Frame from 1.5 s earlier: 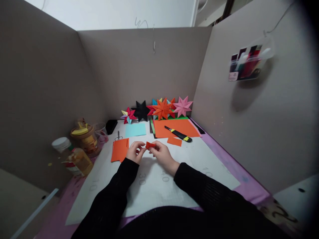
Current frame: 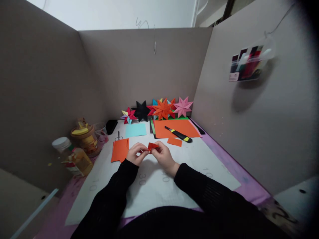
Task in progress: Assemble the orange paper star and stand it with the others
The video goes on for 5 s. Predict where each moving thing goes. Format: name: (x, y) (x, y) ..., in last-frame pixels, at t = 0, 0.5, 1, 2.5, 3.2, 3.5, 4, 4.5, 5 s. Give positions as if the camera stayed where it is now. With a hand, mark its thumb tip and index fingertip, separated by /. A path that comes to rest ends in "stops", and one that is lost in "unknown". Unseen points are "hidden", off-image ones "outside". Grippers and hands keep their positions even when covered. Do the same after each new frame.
small folded orange paper piece: (153, 147) (151, 147) (152, 145) (153, 145) (153, 144) (153, 144) (155, 145) (157, 142) (152, 143)

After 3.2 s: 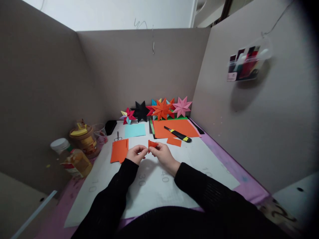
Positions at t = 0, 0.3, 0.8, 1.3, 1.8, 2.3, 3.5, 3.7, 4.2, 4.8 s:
small folded orange paper piece: (152, 145) (153, 144) (154, 146) (157, 142) (151, 143) (147, 149) (146, 148) (149, 148) (148, 147) (149, 145)
left hand: (149, 149)/(148, 151) (149, 150)/(149, 152) (148, 151)/(149, 154) (149, 152)/(150, 153) (149, 150)/(148, 153) (149, 150)/(146, 149) (145, 149)/(143, 143) (145, 150)/(147, 148) stops

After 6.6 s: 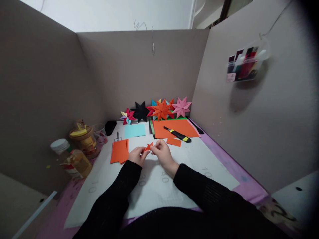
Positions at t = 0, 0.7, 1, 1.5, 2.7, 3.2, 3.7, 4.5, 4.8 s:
left hand: (148, 151)/(147, 151) (150, 151)/(146, 149) (148, 150)/(145, 149) (148, 149)/(145, 150) (148, 149)/(147, 152) (146, 148)/(146, 152) (144, 147)/(144, 152) (148, 149)/(144, 147) (143, 147)/(141, 147)
right hand: (152, 146)/(157, 147) (152, 146)/(157, 146) (152, 146)/(157, 146) (152, 146)/(157, 146) (150, 150)/(154, 147) (148, 149)/(149, 153) (153, 148)/(151, 151) (151, 148)/(152, 146) (151, 152)/(148, 144)

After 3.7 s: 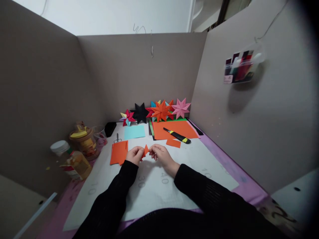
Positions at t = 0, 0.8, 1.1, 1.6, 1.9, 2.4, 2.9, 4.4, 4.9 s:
left hand: (144, 148)/(144, 153) (147, 150)/(144, 148) (143, 148)/(141, 148) (147, 151)/(145, 148) (147, 151)/(146, 148) (143, 146)/(142, 146) (142, 146)/(142, 145) (144, 148)/(143, 146) (146, 150)/(145, 148)
right hand: (153, 149)/(150, 152) (150, 150)/(151, 147) (151, 153)/(148, 146) (153, 150)/(152, 144) (152, 149)/(152, 144) (150, 149)/(152, 147) (151, 148)/(151, 148) (150, 149)/(150, 148) (150, 150)/(149, 151)

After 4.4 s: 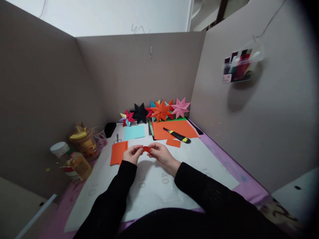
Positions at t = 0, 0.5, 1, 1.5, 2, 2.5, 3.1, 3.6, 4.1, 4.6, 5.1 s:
left hand: (143, 148)/(142, 146) (145, 150)/(145, 148) (146, 151)/(146, 149) (149, 152)/(147, 151) (147, 150)/(145, 150) (149, 150)/(147, 150) (147, 149)/(145, 150) (148, 151)/(147, 153) (147, 151)/(147, 155) (144, 148)/(143, 153) (143, 151)/(144, 155)
right hand: (149, 150)/(149, 148) (149, 150)/(148, 151) (150, 149)/(149, 150) (150, 150)/(150, 150) (150, 150)/(149, 149) (151, 149)/(150, 152) (150, 148)/(151, 144) (150, 150)/(150, 145) (150, 151)/(149, 144) (151, 148)/(153, 140) (150, 151)/(151, 147)

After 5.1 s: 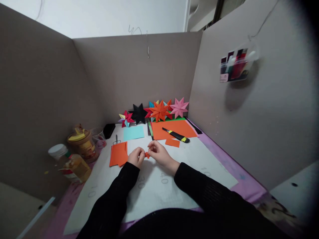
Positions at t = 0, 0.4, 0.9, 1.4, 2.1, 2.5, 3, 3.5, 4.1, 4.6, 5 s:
small folded orange paper piece: (147, 155) (148, 155) (144, 151) (146, 151) (140, 148) (145, 153) (144, 151) (148, 158) (144, 142) (140, 144) (140, 144)
left hand: (143, 151)/(143, 155) (147, 152)/(146, 156) (141, 148)/(140, 153) (142, 150)/(141, 154) (138, 146)/(137, 152) (142, 149)/(142, 154) (144, 149)/(143, 154) (146, 153)/(144, 159) (131, 146)/(130, 150) (126, 145)/(125, 148) (120, 143)/(121, 148)
right hand: (149, 151)/(150, 147) (149, 151)/(150, 148) (152, 146)/(151, 144) (149, 149)/(150, 153) (151, 146)/(153, 150) (147, 153)/(149, 156) (147, 152)/(150, 155) (148, 154)/(150, 157) (145, 142)/(146, 144) (141, 135)/(141, 135) unknown

